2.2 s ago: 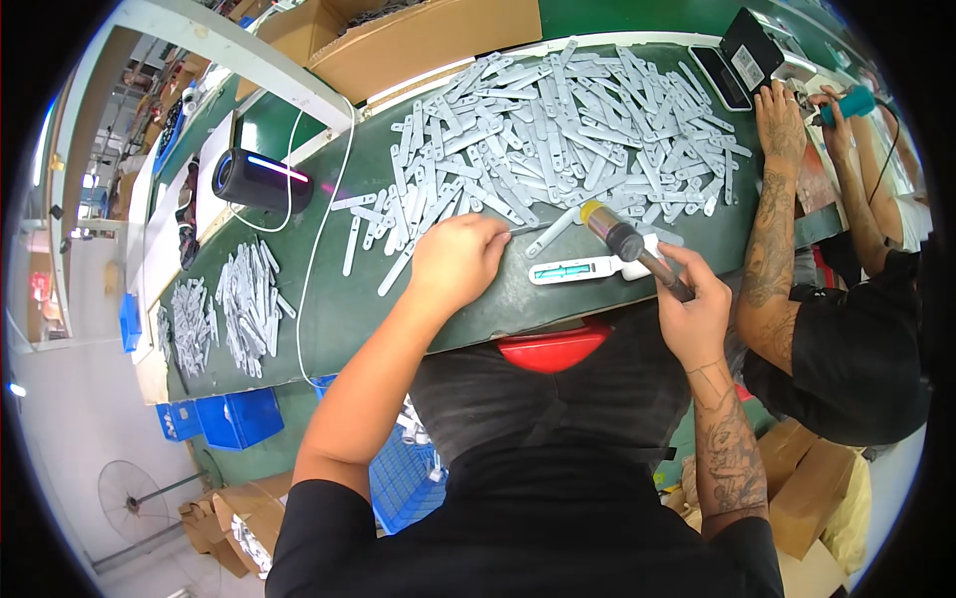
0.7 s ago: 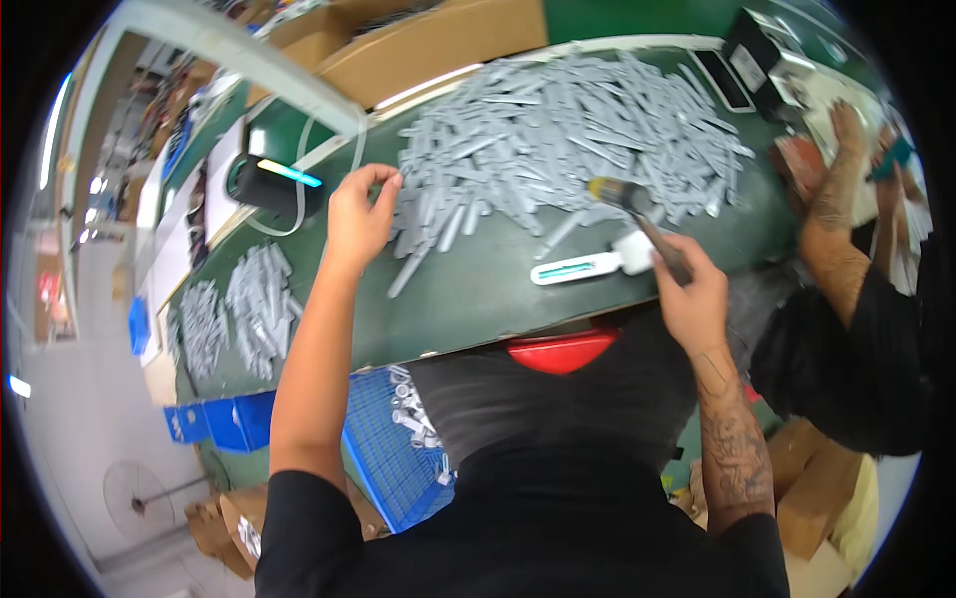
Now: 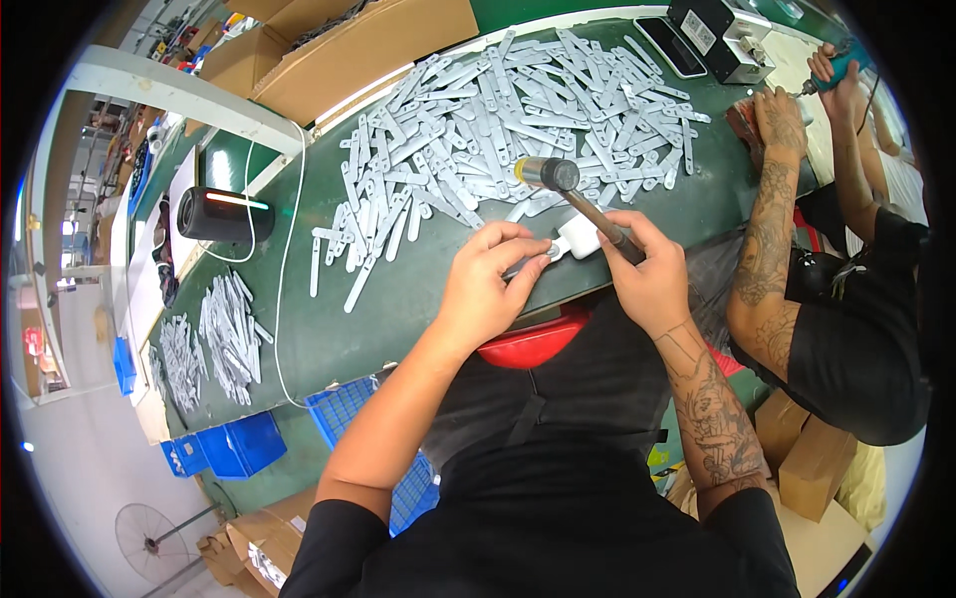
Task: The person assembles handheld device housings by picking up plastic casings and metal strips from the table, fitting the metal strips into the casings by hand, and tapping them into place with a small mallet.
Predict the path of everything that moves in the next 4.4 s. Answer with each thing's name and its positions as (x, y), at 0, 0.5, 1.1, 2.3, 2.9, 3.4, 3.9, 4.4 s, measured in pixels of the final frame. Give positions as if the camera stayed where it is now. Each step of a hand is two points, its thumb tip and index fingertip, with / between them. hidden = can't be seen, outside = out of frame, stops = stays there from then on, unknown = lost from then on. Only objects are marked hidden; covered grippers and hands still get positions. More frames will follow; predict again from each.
small mallet with yellow and black head: (580, 202) (612, 257) (598, 272) (562, 290) (628, 242) (673, 225) (598, 280) (535, 229)
white handheld device casing: (556, 248) (552, 250) (555, 252) (548, 259) (545, 266) (373, 462) hidden hidden
gray metal strip: (535, 259) (533, 261) (531, 263) (522, 271) (531, 273) (359, 469) hidden hidden
left hand: (543, 261)/(544, 244) (546, 263)/(540, 251) (549, 264)/(540, 257) (526, 288)/(506, 273) (529, 294)/(509, 263) (352, 466)/(359, 449) (419, 427)/(415, 426) (417, 419)/(424, 398)
right hand: (605, 240)/(608, 218) (653, 321)/(645, 276) (639, 323)/(629, 276) (616, 338)/(597, 292) (655, 318)/(653, 270) (683, 288)/(684, 250) (648, 301)/(652, 261) (591, 223)/(589, 201)

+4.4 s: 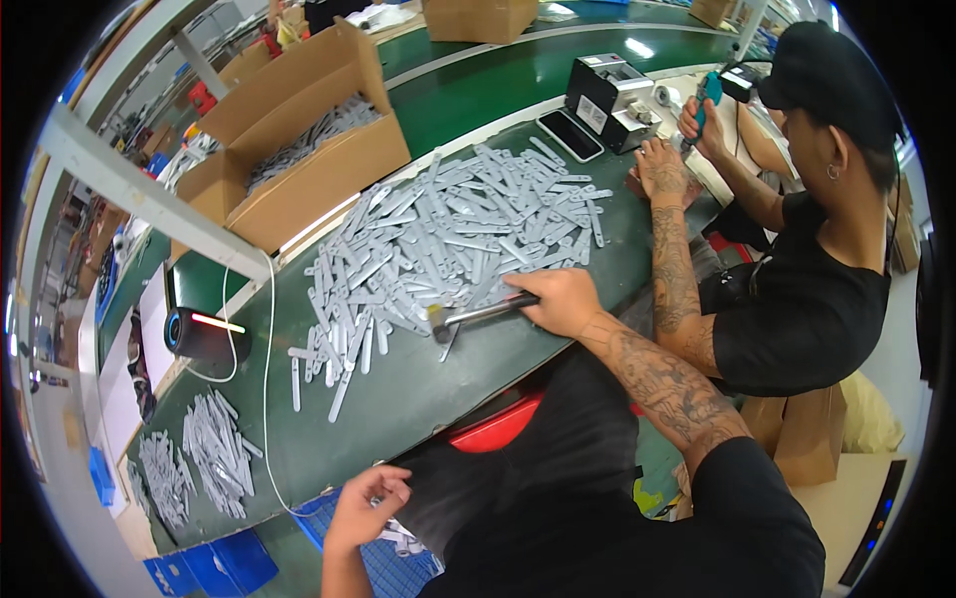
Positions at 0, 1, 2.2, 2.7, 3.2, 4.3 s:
small mallet with yellow and black head: (475, 314) (514, 340) (477, 297) (479, 299) (496, 303) (462, 161)
white handheld device casing: hidden hidden (583, 124) (583, 124) (583, 124) (483, 161)
left hand: (405, 495)/(408, 477) (406, 238)/(376, 180) (341, 210)/(345, 198) (426, 271)/(422, 269) (444, 317)/(442, 300) (446, 289)/(430, 275)
right hand: (520, 299)/(515, 281) (536, 305)/(542, 290) (501, 273)/(514, 257) (503, 271)/(516, 255) (511, 269)/(523, 254) (503, 176)/(498, 164)

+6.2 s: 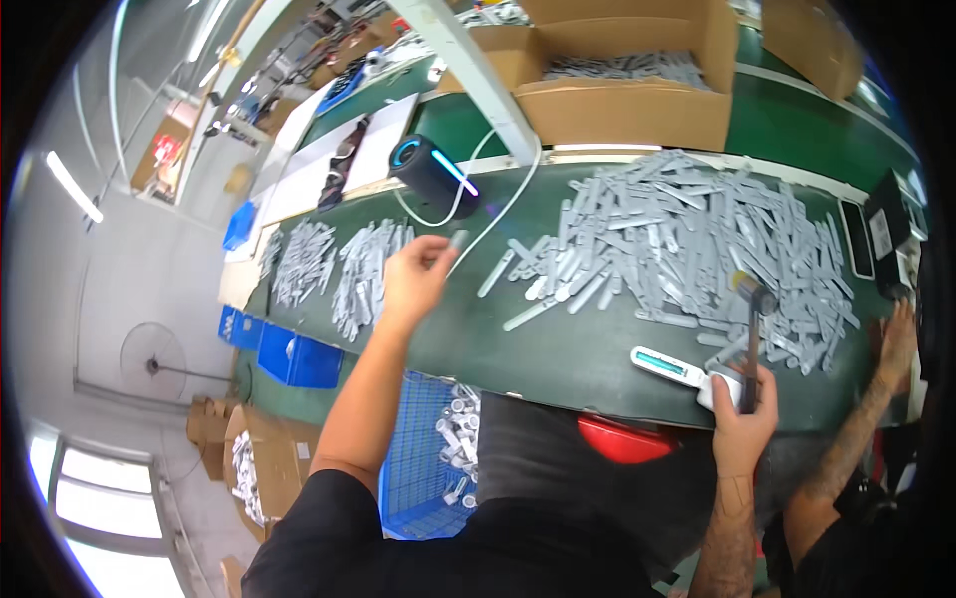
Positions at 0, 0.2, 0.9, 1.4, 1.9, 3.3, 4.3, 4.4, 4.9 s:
small mallet with yellow and black head: (753, 332) (749, 330) (731, 319) (729, 312) (738, 395) (694, 386) (805, 339) (795, 268) (803, 260)
white handheld device casing: (690, 375) (690, 377) (684, 376) (701, 375) (695, 374) (683, 379) (443, 456) (451, 454) hidden
white handheld device casing: hidden hidden hidden hidden hidden hidden (741, 261) (741, 261) (752, 281)
gray metal strip: (456, 242) (370, 262) hidden hidden hidden hidden hidden hidden hidden
gray metal strip: hidden hidden (589, 321) (670, 369) (672, 370) (659, 375) (426, 456) (436, 454) hidden
left hand: (454, 251)/(444, 245) (390, 258)/(380, 255) (584, 324)/(589, 310) (677, 375)/(685, 363) (682, 379)/(680, 367) (648, 389)/(649, 330) (425, 446)/(426, 451) (436, 444)/(437, 450) (483, 446)/(475, 445)
right hand: (719, 376)/(742, 362) (718, 380)/(738, 367) (710, 375)/(734, 364) (713, 373)/(734, 355) (731, 468)/(749, 424) (693, 463)/(703, 415) (769, 395)/(788, 377) (762, 341)/(785, 324) (750, 333)/(769, 336)

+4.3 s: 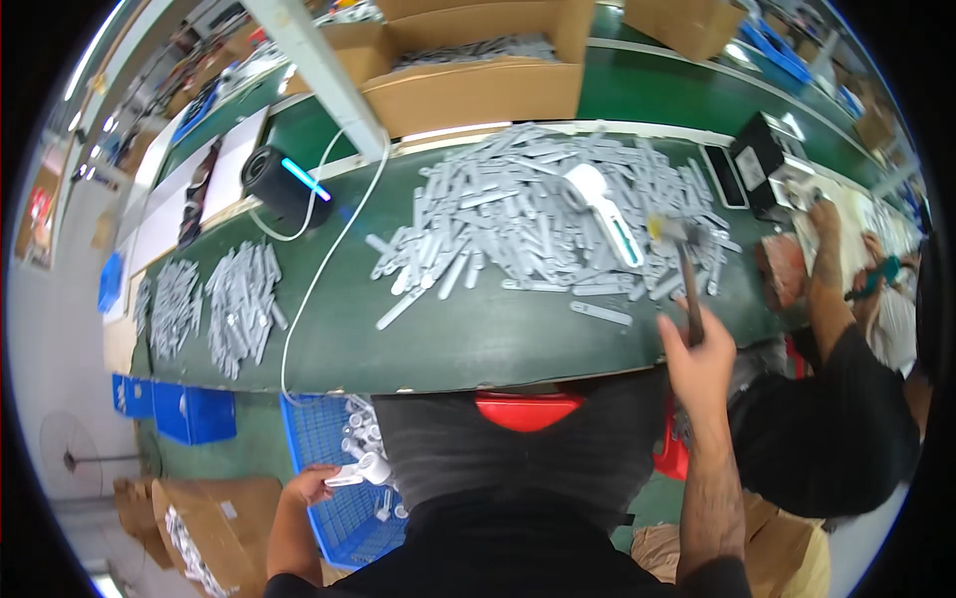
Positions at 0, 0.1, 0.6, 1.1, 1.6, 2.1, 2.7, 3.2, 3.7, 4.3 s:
small mallet with yellow and black head: (686, 269) (661, 209) (669, 199) (566, 339) (627, 276) (621, 257) (559, 282) (602, 240) (606, 239) (622, 319)
white handheld device casing: (603, 212) (603, 212) (619, 227) (543, 322) (567, 364) (565, 320) (578, 325) stops
gray metal strip: hidden hidden hidden hidden hidden hidden (523, 336) (503, 321) (548, 325) (552, 330)
left hand: (339, 468)/(341, 473) (348, 463)/(351, 469) (394, 452)/(386, 453) (554, 382)/(538, 323) (519, 382)/(545, 354) (531, 343)/(536, 325) (534, 335)/(537, 320) (514, 324)/(509, 295) (553, 327)/(554, 317) (557, 333)/(557, 322)
right hand: (661, 327)/(676, 308) (641, 281)/(661, 261) (626, 275)/(647, 274) (545, 399)/(568, 366) (622, 331)/(630, 316) (630, 316)/(641, 318) (533, 367)/(544, 369) (593, 298)/(612, 279) (590, 301)/(604, 287) (643, 379)/(642, 345)

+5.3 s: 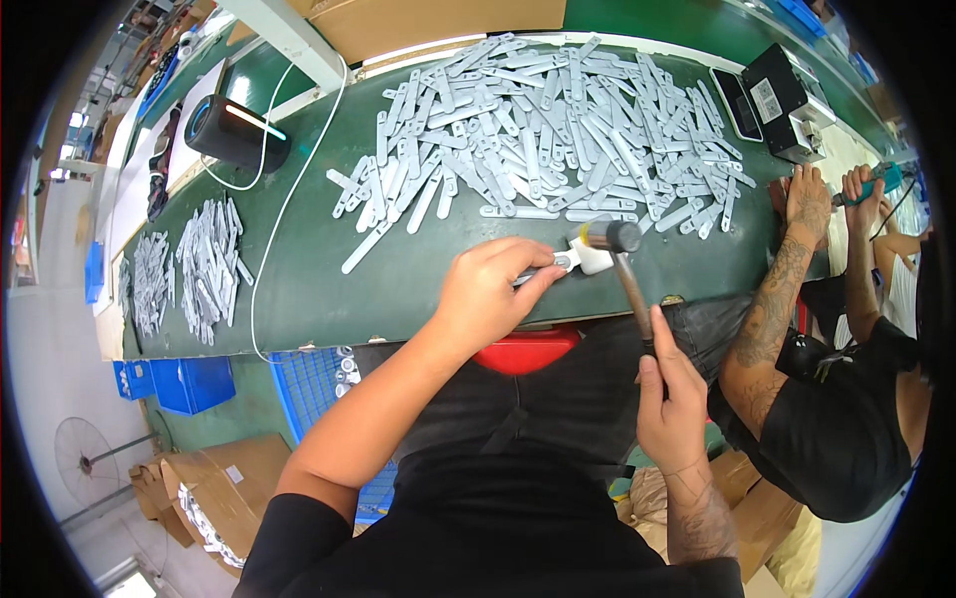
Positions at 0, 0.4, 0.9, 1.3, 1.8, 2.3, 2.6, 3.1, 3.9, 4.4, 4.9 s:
small mallet with yellow and black head: (626, 277) (608, 274) (599, 285) (572, 280) (529, 292) (613, 288) (570, 300) (616, 280) (639, 246) (671, 117) (653, 200)
white handheld device casing: (568, 260) (557, 262) (561, 261) (560, 258) (566, 257) (562, 256) (564, 253) (572, 253) (549, 272) (341, 429) hidden
white handheld device casing: hidden hidden (635, 127) (635, 127) (635, 127) (635, 127) (635, 127) (635, 127) (635, 127) (637, 122) (593, 208)
gray metal strip: (542, 269) (527, 269) (530, 270) (526, 268) (538, 264) (534, 265) (528, 263) (551, 258) (513, 284) (326, 433) hidden
left hand: (558, 273)/(545, 262) (513, 290)/(498, 264) (521, 291)/(509, 267) (524, 290)/(506, 266) (522, 287)/(503, 262) (522, 288)/(503, 267) (522, 283)/(506, 261) (548, 275)/(550, 264) (503, 310)/(496, 280) (314, 423)/(322, 426) (359, 395)/(359, 395)
right hand: (636, 360)/(639, 308) (642, 352)/(643, 298) (624, 359)/(618, 306) (612, 353)/(600, 300) (588, 358)/(567, 306) (636, 366)/(640, 314) (614, 371)/(607, 318) (642, 360)/(643, 308) (637, 326)/(654, 267) (645, 167)/(667, 172) (614, 266)/(629, 262)

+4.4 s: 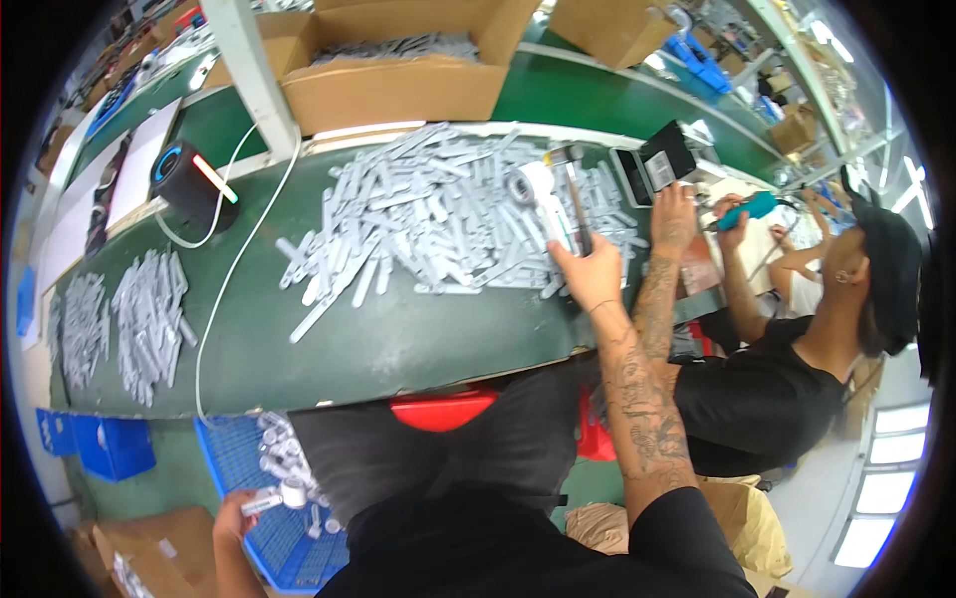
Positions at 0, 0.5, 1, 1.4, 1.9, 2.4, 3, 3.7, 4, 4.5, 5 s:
small mallet with yellow and black head: (575, 197) (560, 271) (494, 357) (489, 347) (467, 362) (420, 378) (516, 302) (492, 271) (489, 270) (487, 267) (542, 329)
white handheld device casing: (547, 205) (513, 281) (466, 354) (475, 336) (507, 350) (499, 350) (500, 351) (501, 320) stops
gray metal strip: hidden hidden hidden hidden hidden hidden (405, 249) (485, 320) stops
left hand: (248, 494)/(255, 497) (285, 467)/(285, 467) (341, 477)/(346, 470) (484, 385)/(470, 335) (453, 361)/(454, 328) (444, 360)/(448, 348) (427, 251)/(406, 257) (481, 323)/(492, 298) (484, 325)/(488, 316) (481, 327)/(487, 316) (485, 330)/(479, 322)
right hand: (552, 242)/(570, 244) (530, 327)/(541, 323) (482, 397)/(497, 390) (473, 413)/(486, 374) (505, 378)/(502, 351) (487, 383)/(462, 348) (523, 343)/(535, 315) (507, 311)/(513, 285) (506, 313)/(513, 287) (505, 310)/(512, 287) (566, 389)/(562, 349)

